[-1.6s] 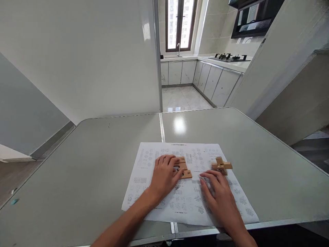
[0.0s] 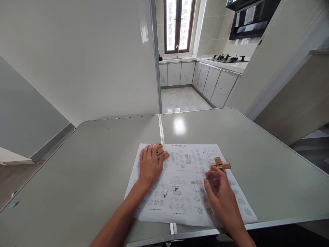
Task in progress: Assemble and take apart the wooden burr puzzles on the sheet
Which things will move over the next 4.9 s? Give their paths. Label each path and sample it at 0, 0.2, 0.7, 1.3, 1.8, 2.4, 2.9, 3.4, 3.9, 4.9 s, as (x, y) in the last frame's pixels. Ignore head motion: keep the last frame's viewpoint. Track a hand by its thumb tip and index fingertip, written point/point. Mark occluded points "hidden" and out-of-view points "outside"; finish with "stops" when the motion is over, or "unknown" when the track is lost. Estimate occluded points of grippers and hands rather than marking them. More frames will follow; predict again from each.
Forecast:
wooden cross burr puzzle: (221, 165) (221, 165) (220, 166) (219, 165) (219, 165) (219, 165) (210, 166) (200, 169) (193, 174) (192, 180)
left hand: (163, 154)/(160, 146) (170, 159)/(170, 151) (185, 178)/(188, 168) (184, 177)/(188, 170) (185, 178)/(188, 170) (184, 177)/(187, 174) (184, 177)/(187, 174) (184, 177)/(188, 171) (190, 187)/(190, 173) (193, 198)/(184, 183)
right hand: (206, 179)/(210, 168) (209, 177)/(216, 166) (211, 177)/(222, 165) (210, 177)/(217, 166) (210, 176)/(217, 164) (210, 177)/(213, 167) (208, 179)/(209, 172) (201, 183)/(202, 176) (198, 191)/(195, 183) (196, 192)/(193, 189)

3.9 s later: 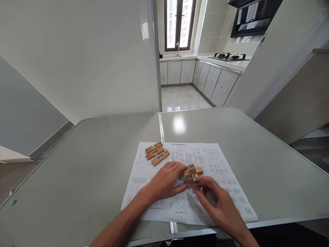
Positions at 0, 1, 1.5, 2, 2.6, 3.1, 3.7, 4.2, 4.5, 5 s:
wooden cross burr puzzle: (193, 174) (193, 179) (188, 183) stops
left hand: (190, 186)/(191, 172) (194, 197)/(184, 182) (197, 202)/(193, 174) (195, 195)/(192, 178) stops
right hand: (198, 190)/(195, 182) (196, 191)/(193, 189) (196, 193)/(192, 197) (194, 193)/(190, 192) (195, 191)/(192, 184) stops

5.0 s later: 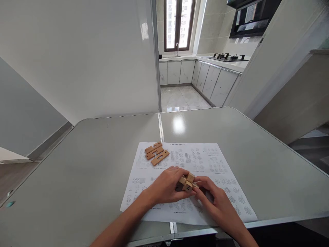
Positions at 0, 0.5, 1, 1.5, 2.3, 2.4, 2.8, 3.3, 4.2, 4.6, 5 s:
bunch of flat slotted wooden pieces: (157, 154) (157, 154) (157, 154) (157, 154) (157, 154) (157, 154) (157, 154) (161, 152) (178, 165) (178, 166) (161, 152)
wooden cross burr puzzle: (187, 183) (187, 183) (187, 183) (187, 183) (186, 183) (187, 183) (201, 171) (208, 169) (216, 166) (213, 166) (196, 170)
left hand: (196, 196)/(191, 180) (196, 195)/(191, 180) (196, 196)/(191, 180) (196, 195)/(191, 181) (192, 196)/(192, 176) (188, 197)/(192, 175) (173, 162)/(174, 153) (166, 156)/(158, 143) (181, 177)/(179, 156) (181, 176)/(179, 156) (166, 156)/(159, 146)
right hand: (196, 187)/(193, 183) (195, 188)/(192, 184) (196, 187)/(193, 184) (195, 187)/(193, 184) (196, 186)/(193, 184) (196, 186)/(193, 184) (209, 175)/(205, 176) (213, 171)/(211, 176) (218, 168)/(222, 175) (217, 169)/(220, 174) (205, 174)/(204, 174)

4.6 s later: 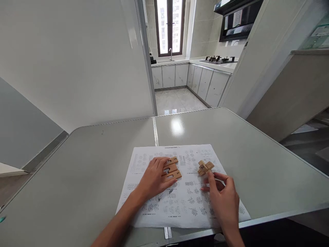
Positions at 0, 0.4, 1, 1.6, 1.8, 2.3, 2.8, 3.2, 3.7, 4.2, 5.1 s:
bunch of flat slotted wooden pieces: (171, 170) (155, 158) (151, 159) stops
wooden cross burr puzzle: (206, 168) (190, 173) (182, 183) (182, 184) (182, 184) (184, 185) (184, 189) (184, 193) (190, 213) (190, 202) (189, 207)
left hand: (175, 181)/(172, 161) (161, 161)/(153, 151) (186, 200)/(183, 175) (187, 202)/(183, 178) (187, 201)/(182, 177) (188, 204)/(182, 177) (188, 209)/(183, 182) (187, 215)/(186, 185) (193, 243)/(198, 202) (189, 246)/(193, 177) (203, 239)/(201, 192)
right hand: (209, 171)/(214, 176) (198, 177)/(198, 177) (190, 185)/(188, 182) (190, 185)/(187, 183) (189, 186)/(186, 182) (189, 189)/(182, 186) (188, 194)/(185, 201) (188, 198)/(187, 207) (191, 221)/(191, 235) (191, 204)/(190, 214) (193, 209)/(193, 222)

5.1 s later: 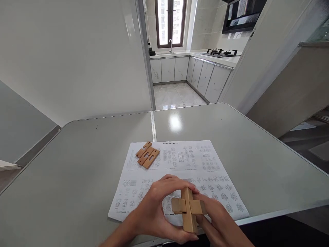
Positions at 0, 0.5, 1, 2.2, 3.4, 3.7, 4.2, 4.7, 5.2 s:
wooden cross burr puzzle: (188, 209) (191, 209) (190, 209) (197, 227) (196, 226) hidden hidden hidden hidden
notched light wooden bar: hidden hidden hidden hidden hidden (179, 202) (165, 169) stops
notched light wooden bar: hidden hidden hidden hidden hidden (190, 199) (191, 173) stops
C-notched light wooden bar: hidden hidden hidden hidden hidden (204, 199) (202, 177) (200, 178) (199, 173)
left hand: (203, 245)/(202, 193) (206, 246)/(204, 195) (203, 244)/(202, 194) outside/(211, 207) outside/(211, 207) (187, 229)/(182, 176) (168, 177)/(167, 159) (179, 180)/(179, 161) (202, 179)/(200, 177)
right hand: (192, 210)/(192, 223) (196, 208)/(193, 219) (196, 208)/(190, 215) (198, 221)/(184, 220) (199, 214)/(187, 218) (200, 200)/(194, 203) (196, 182)/(197, 190) (196, 183)/(197, 191) (200, 181)/(195, 186)

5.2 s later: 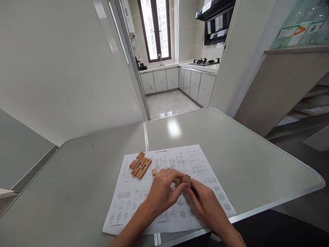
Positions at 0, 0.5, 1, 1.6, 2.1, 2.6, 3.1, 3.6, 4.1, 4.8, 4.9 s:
notched light wooden bar: (155, 172) (155, 172) (155, 172) (155, 172) (155, 172) (155, 172) (155, 172) (141, 183) (144, 184) stops
notched light wooden bar: (178, 180) (178, 177) (171, 179) (162, 192) (161, 180) (158, 177) (157, 177) (148, 179) stops
C-notched light wooden bar: (187, 179) (186, 175) (178, 184) (170, 189) (176, 173) (168, 175) (163, 178) (155, 179) (158, 182) stops
left hand: (188, 184)/(187, 183) (190, 178)/(190, 179) (178, 166)/(173, 178) (173, 174)/(167, 188) (165, 167)/(160, 174) (161, 168)/(155, 170) (131, 165)/(131, 165) (128, 165)/(129, 164) (126, 164)/(127, 164) (125, 170)/(128, 170) (125, 170)/(128, 170)
right hand: (187, 186)/(185, 192) (190, 185)/(184, 183) (181, 184)/(176, 178) (181, 194)/(171, 188) (179, 177)/(181, 181) (169, 179)/(172, 183) (167, 191)/(161, 180) (159, 191)/(149, 181) (175, 190)/(172, 191) (174, 195)/(172, 193) (174, 195)/(172, 193)

